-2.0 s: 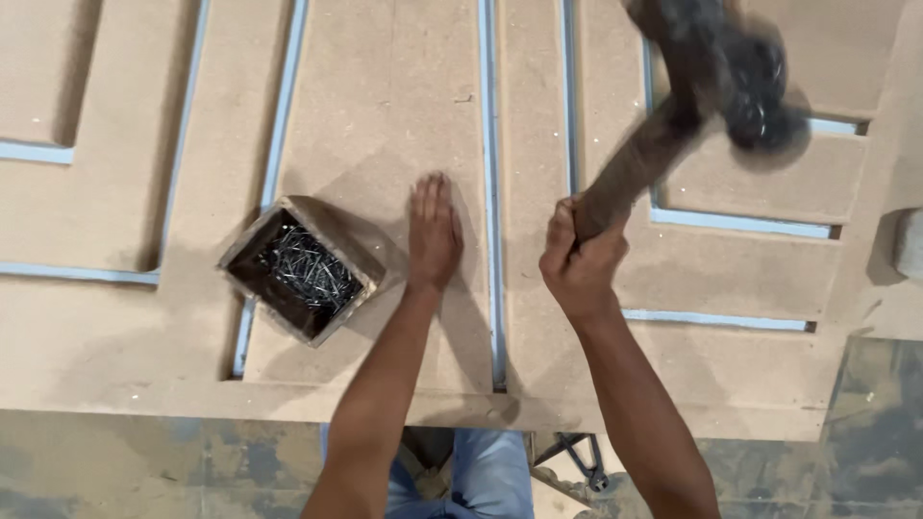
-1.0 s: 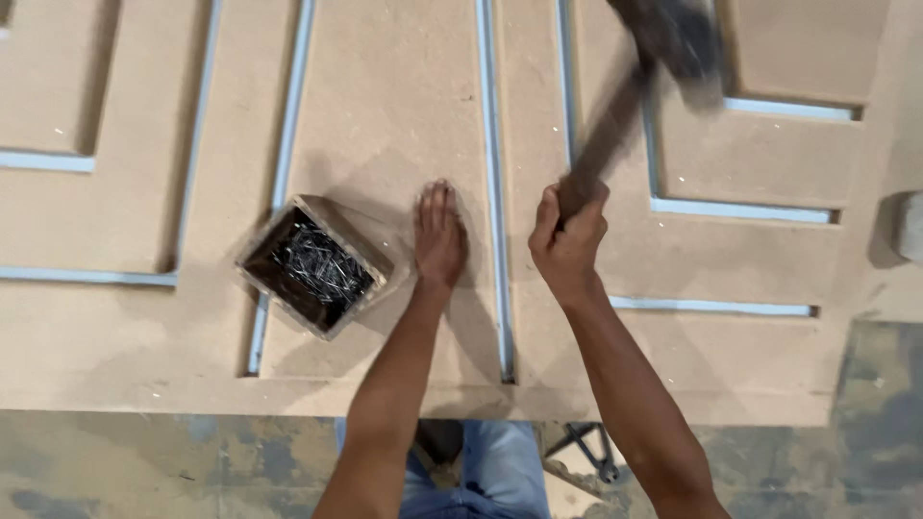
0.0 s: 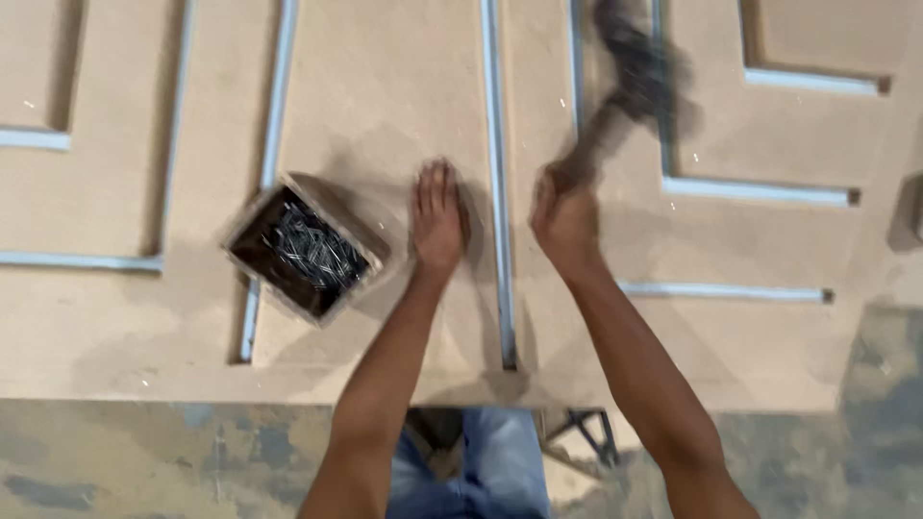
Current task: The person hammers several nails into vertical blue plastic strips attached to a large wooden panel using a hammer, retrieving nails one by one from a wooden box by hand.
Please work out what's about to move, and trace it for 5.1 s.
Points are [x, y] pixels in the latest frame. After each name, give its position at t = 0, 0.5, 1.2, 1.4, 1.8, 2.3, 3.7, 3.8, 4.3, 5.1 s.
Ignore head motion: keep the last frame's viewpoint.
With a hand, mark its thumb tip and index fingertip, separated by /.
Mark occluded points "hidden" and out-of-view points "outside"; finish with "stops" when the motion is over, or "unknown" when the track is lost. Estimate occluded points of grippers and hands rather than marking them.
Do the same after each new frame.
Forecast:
ball-peen hammer: [611, 121] [506, 99] [545, 93] [556, 105] [566, 215] [553, 253] [532, 270] [545, 274] [550, 265] [488, 252]
wooden box of nails: [304, 248] [304, 248] [304, 248] [304, 248] [361, 146] [242, 163] [168, 151] stops
small steel nail: hidden hidden hidden hidden hidden hidden [250, 273] [310, 298] [386, 260] [412, 114]
left hand: [456, 202]/[443, 168] [454, 200]/[442, 166] [449, 182]/[436, 148] [453, 162]/[444, 131] [402, 162]/[397, 138] [267, 192]/[266, 177] [239, 261]/[242, 281] [295, 297]/[297, 307] [375, 268]/[378, 255] [408, 121]/[407, 112]
right hand: [532, 171]/[539, 165] [529, 171]/[547, 159] [529, 170]/[543, 166] [523, 148]/[541, 148] [530, 259]/[533, 269] [530, 294]/[534, 302] [517, 310]/[519, 317] [521, 312]/[521, 318] [528, 310]/[530, 316] [471, 291]/[471, 295]

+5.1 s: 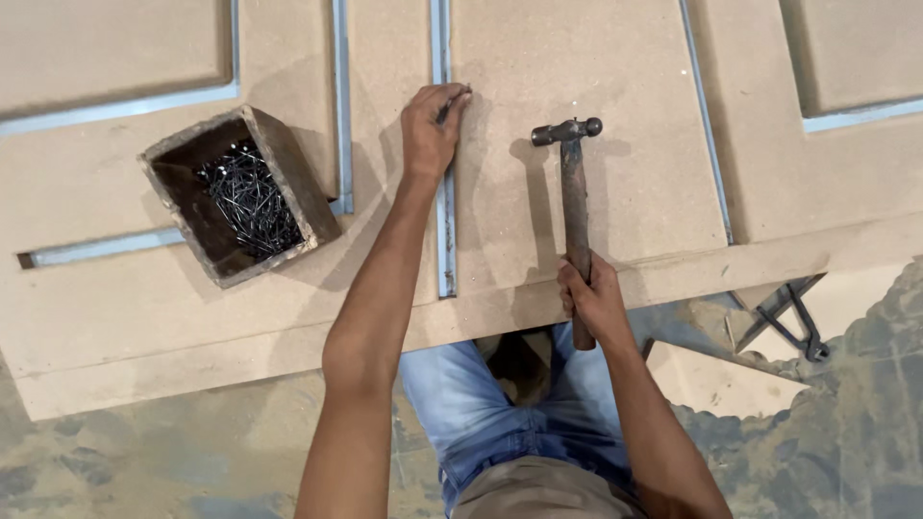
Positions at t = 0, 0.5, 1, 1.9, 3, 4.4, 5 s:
ball-peen hammer: [575, 219] [565, 180] [548, 122] [533, 108] [537, 137] [648, 132] [667, 111]
left hand: [466, 98]/[462, 89] [464, 97]/[462, 88] [467, 99]/[464, 90] [464, 101]/[464, 93] [431, 142]/[434, 122] [414, 184]/[417, 149] [413, 185]/[418, 150]
right hand: [564, 264]/[564, 268] [557, 233]/[560, 238] [558, 189]/[574, 174] [556, 193]/[575, 176] [564, 191]/[582, 183] [586, 195]/[598, 184] [597, 198]/[627, 180]

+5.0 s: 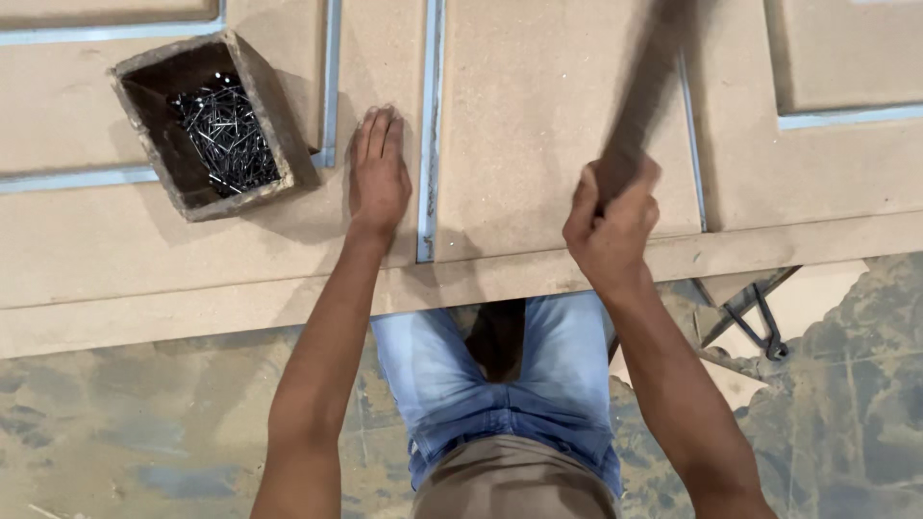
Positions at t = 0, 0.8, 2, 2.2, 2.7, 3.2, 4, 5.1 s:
ball-peen hammer: [645, 89] [564, 114] [540, 109] [533, 95] [528, 94] [521, 70] [533, 46] [542, 25]
left hand: [391, 153]/[398, 117] [396, 153]/[403, 116] [350, 98]/[338, 67] [248, 71]/[227, 59] [249, 95]/[244, 89] [268, 14]/[259, 6] outside outside
right hand: [570, 176]/[600, 160] [559, 176]/[580, 161] [531, 151]/[533, 159] [528, 142]/[525, 153] [523, 138]/[522, 151] [514, 116]/[513, 130] [534, 87]/[526, 90] [528, 51]/[528, 60]

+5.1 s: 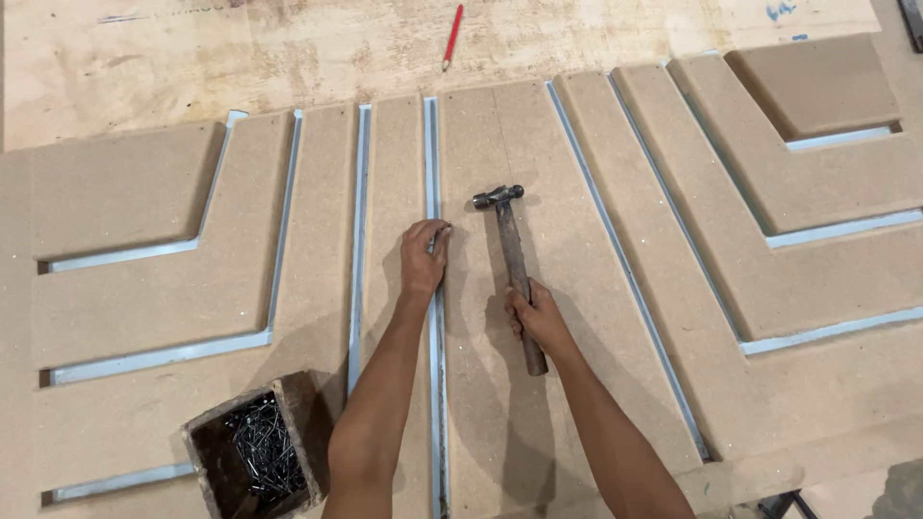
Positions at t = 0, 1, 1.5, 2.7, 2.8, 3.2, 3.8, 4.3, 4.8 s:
ball-peen hammer: [515, 268] [512, 274] [512, 258] [496, 251] [500, 231] [503, 228] [558, 227] [500, 246] [533, 195]
left hand: [446, 230]/[445, 225] [449, 222]/[445, 217] [450, 222]/[447, 215] [448, 226]/[447, 218] [448, 226]/[446, 217] [446, 226]/[445, 216] [427, 329]/[421, 302] stops
right hand: [508, 290]/[510, 296] [506, 297]/[509, 305] [513, 289]/[517, 290] [516, 294]/[530, 290] [521, 296]/[534, 292] [521, 294]/[534, 288] [531, 288]/[547, 284] [523, 288]/[537, 282] [534, 280]/[546, 278]

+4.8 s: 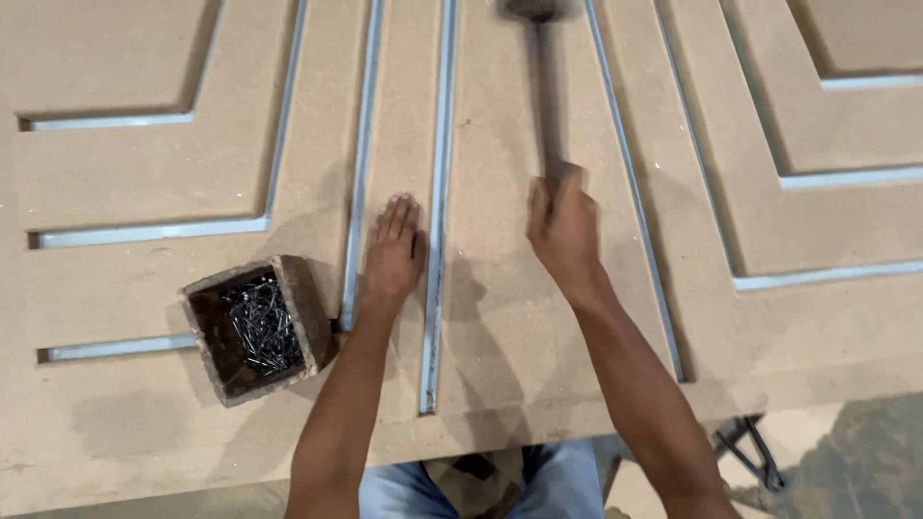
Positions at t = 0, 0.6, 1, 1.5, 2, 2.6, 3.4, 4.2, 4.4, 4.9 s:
ball-peen hammer: [547, 98] [509, 157] [511, 99] [613, 128] [527, 135] [546, 132] [511, 178] [519, 231] [519, 231] [539, 241]
wooden box of nails: [258, 329] [258, 329] [258, 329] [258, 329] [258, 329] [258, 329] [258, 329] [291, 260] [283, 258] [226, 270]
left hand: [422, 233]/[417, 204] [418, 230]/[414, 201] [417, 229]/[414, 200] [419, 229]/[415, 199] [415, 230]/[415, 202] [413, 231]/[412, 204] [410, 227]/[406, 196] [321, 252]/[292, 231] [306, 260]/[262, 223] [226, 266]/[210, 262]
right hand: [534, 191]/[547, 191] [531, 197]/[549, 193] [531, 185]/[548, 178] [544, 181]/[552, 183] [539, 193]/[556, 184] [532, 199]/[547, 190] [522, 222]/[538, 215] [525, 241]/[515, 263] [526, 246]/[514, 267] [545, 249]/[534, 268]

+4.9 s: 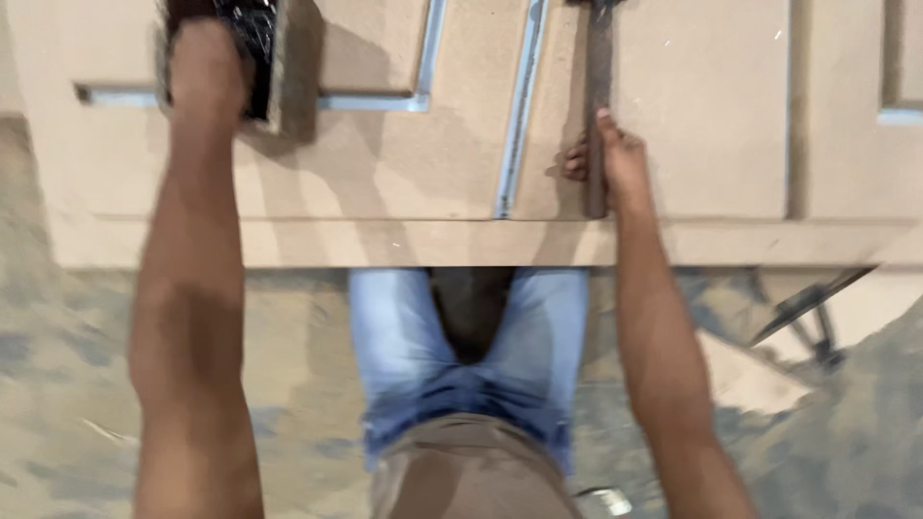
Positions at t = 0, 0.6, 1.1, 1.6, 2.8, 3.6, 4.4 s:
ball-peen hammer: [598, 95] [608, 124] [582, 176] [579, 201] [576, 217] [562, 223] [544, 225]
wooden box of nails: [238, 58] [247, 87] stops
small steel nail: hidden hidden [447, 175] [489, 168] [495, 158] [494, 174] [493, 176]
left hand: [244, 62]/[226, 53] [230, 53]/[237, 76] [449, 184]/[446, 174] [482, 172]/[485, 164] [494, 158]/[494, 148] [489, 181]/[489, 170] [488, 184]/[488, 174]
right hand: [604, 105]/[584, 133] [609, 118]/[589, 146] [582, 192]/[561, 203] [571, 233]/[558, 227] [559, 268]/[560, 267] [565, 291]/[582, 287] [560, 294]/[584, 288]

